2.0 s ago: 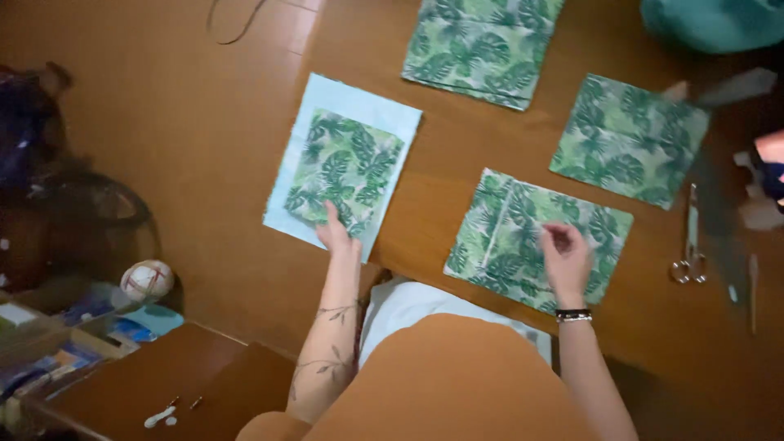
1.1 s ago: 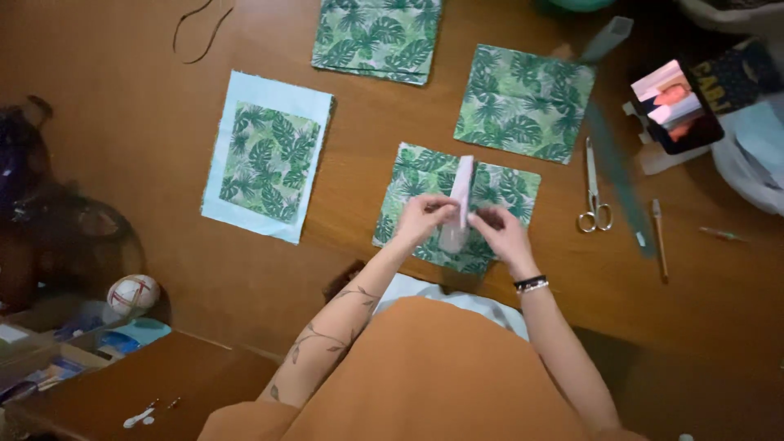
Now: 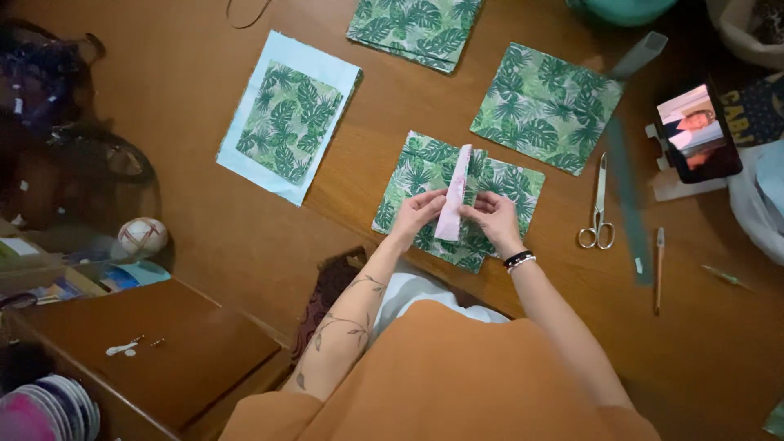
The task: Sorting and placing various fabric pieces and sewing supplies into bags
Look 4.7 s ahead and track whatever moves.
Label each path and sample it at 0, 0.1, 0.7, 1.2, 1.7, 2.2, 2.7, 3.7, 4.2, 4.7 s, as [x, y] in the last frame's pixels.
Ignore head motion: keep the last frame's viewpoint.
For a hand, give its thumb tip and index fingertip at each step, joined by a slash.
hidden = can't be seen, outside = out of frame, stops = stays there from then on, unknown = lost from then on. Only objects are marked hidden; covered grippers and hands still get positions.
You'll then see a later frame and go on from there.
left hand: [446, 198]/[446, 189] [440, 195]/[444, 188] [433, 193]/[441, 192] [443, 209]/[440, 203] [396, 209]/[400, 204] [400, 207]/[395, 211] [398, 207]/[386, 195] [461, 212]/[455, 178] [460, 203]/[452, 173] [486, 149]/[488, 129]
right hand: [459, 209]/[471, 196] [458, 209]/[471, 195] [457, 210]/[473, 192] [461, 204]/[474, 210] [458, 202]/[476, 208] [460, 200]/[476, 208] [480, 180]/[476, 204] [507, 159]/[513, 155] [520, 101]/[541, 52] [529, 84]/[545, 54]

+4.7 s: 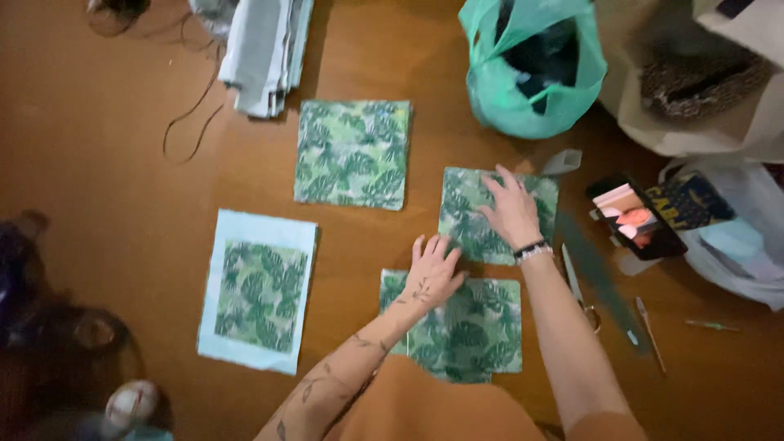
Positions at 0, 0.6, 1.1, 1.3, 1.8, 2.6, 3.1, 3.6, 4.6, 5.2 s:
green plastic bag: [534, 64] [531, 57] [526, 51] outside outside [532, 48] [534, 43] [537, 55] [499, 92] [508, 62]
clear bag of red and dark supplies: hidden hidden [535, 22] [550, 77] [503, 224] [725, 333] [725, 340] stops
left hand: [462, 275]/[457, 255] [522, 62]/[530, 48] outside outside [436, 183]/[471, 165] [516, 138]/[519, 134] [533, 140]/[525, 129] [474, 78]/[466, 46] outside/[502, 24] [532, 139]/[530, 88]
right hand: [481, 209]/[485, 180] [554, 65]/[569, 30] [567, 32]/[579, 1] [579, 72]/[596, 45] [537, 222]/[556, 206] [727, 333]/outside [551, 77]/[554, 58] [596, 19]/[599, 1] [542, 14]/[538, 24] [564, 40]/[558, 43]

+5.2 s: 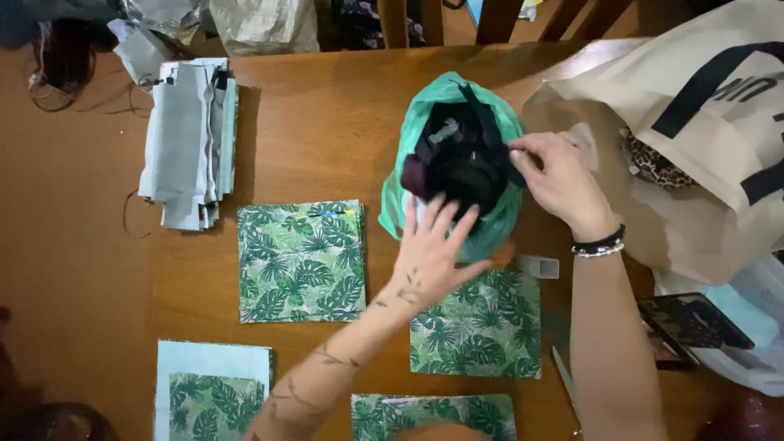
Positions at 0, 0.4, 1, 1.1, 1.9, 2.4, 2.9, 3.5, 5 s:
leaf-print fabric with blue floral lining: [478, 326] [478, 326] [478, 326] [478, 326] [478, 326] [478, 326] [478, 326] [478, 326] [455, 345]
green plastic bag: [453, 165] [450, 172] [451, 160] [454, 162] [466, 168] [450, 197] stops
navy blue zipper: hidden hidden [477, 156] [476, 150] [621, 249] outside [481, 342] stops
left hand: [490, 264]/[479, 208] [473, 265]/[470, 212] [468, 260]/[469, 210] [479, 263]/[472, 205] [501, 237]/[490, 146] [533, 394]/[541, 344] [412, 321]/[418, 310] [408, 322]/[405, 312] [422, 303]/[422, 294]
right hand: [511, 150]/[506, 148] [503, 140]/[512, 138] [473, 152]/[487, 148] [476, 155]/[495, 134] [680, 259]/[727, 253] [520, 385]/[521, 378] [553, 353]/[540, 352] [519, 345]/[506, 330] [460, 305]/[452, 285]

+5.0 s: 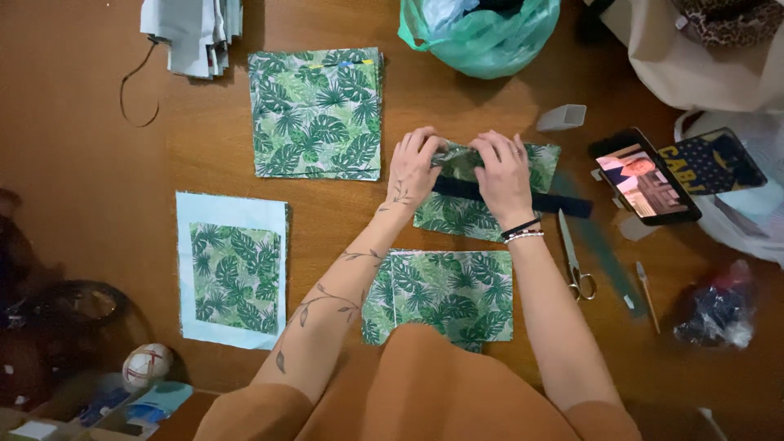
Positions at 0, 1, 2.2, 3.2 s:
leaf-print fabric with blue floral lining: [472, 196] [485, 179] [470, 204] [483, 212]
navy blue zipper: [496, 196] [502, 197] [463, 160] [506, 269]
left hand: [440, 164]/[442, 149] [460, 189]/[460, 170] [440, 186]/[450, 183] [438, 195]/[447, 191]
right hand: [479, 166]/[474, 141] [484, 204]/[505, 185] [478, 162]/[473, 155] [527, 283]/[527, 268]

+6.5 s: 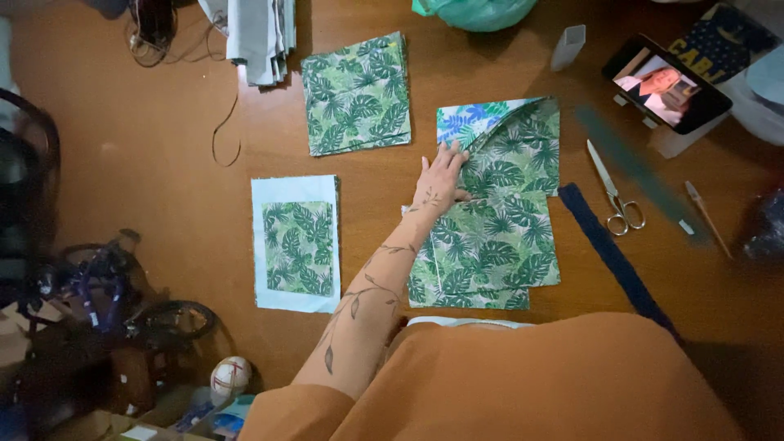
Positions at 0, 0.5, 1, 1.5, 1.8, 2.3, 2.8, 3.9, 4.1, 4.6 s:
leaf-print fabric with blue floral lining: [505, 149] [503, 148] [504, 148] [504, 150] [504, 149] [507, 150] [508, 149] [394, 258] [385, 266] [365, 270]
left hand: [469, 200]/[467, 155] [467, 199]/[467, 152] [469, 200]/[468, 153] [470, 196]/[468, 155] [470, 205]/[468, 160] [474, 206]/[472, 158] [472, 203]/[469, 158] [361, 277]/[356, 272] [355, 280]/[350, 272] [340, 280]/[335, 276]

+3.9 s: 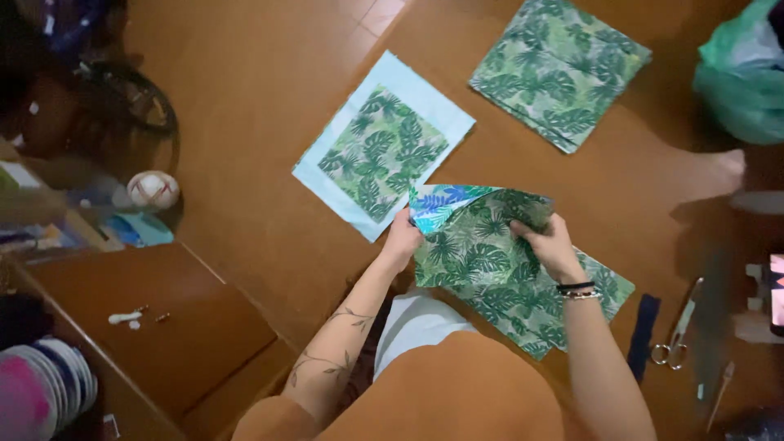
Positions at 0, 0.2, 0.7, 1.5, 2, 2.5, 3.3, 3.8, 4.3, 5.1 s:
leaf-print fabric stack with pink lining: [539, 306] [539, 306] [539, 306] [539, 306] [539, 306] [539, 306] [539, 306] [539, 306] [539, 306] [548, 292]
leaf-print fabric with blue floral lining: [480, 236] [470, 237] [456, 229] [436, 202] [382, 161] [380, 161] [368, 154] [371, 161] [383, 152] [389, 158]
left hand: [435, 228]/[432, 220] [435, 229]/[432, 217] [426, 219]/[417, 210] [385, 191]/[383, 205] [332, 171]/[335, 180] [343, 175]/[342, 181] [348, 171]/[340, 181] [351, 170]/[340, 183] [350, 159]/[339, 166] [521, 271]/[521, 262]
right hand: [509, 227]/[517, 212] [496, 228]/[503, 214] [475, 219]/[482, 212] [468, 199]/[477, 178] [430, 141]/[431, 124] [434, 141]/[435, 127] [424, 146]/[409, 139] [426, 148]/[425, 153] [457, 239]/[456, 234] [585, 322]/[628, 327]

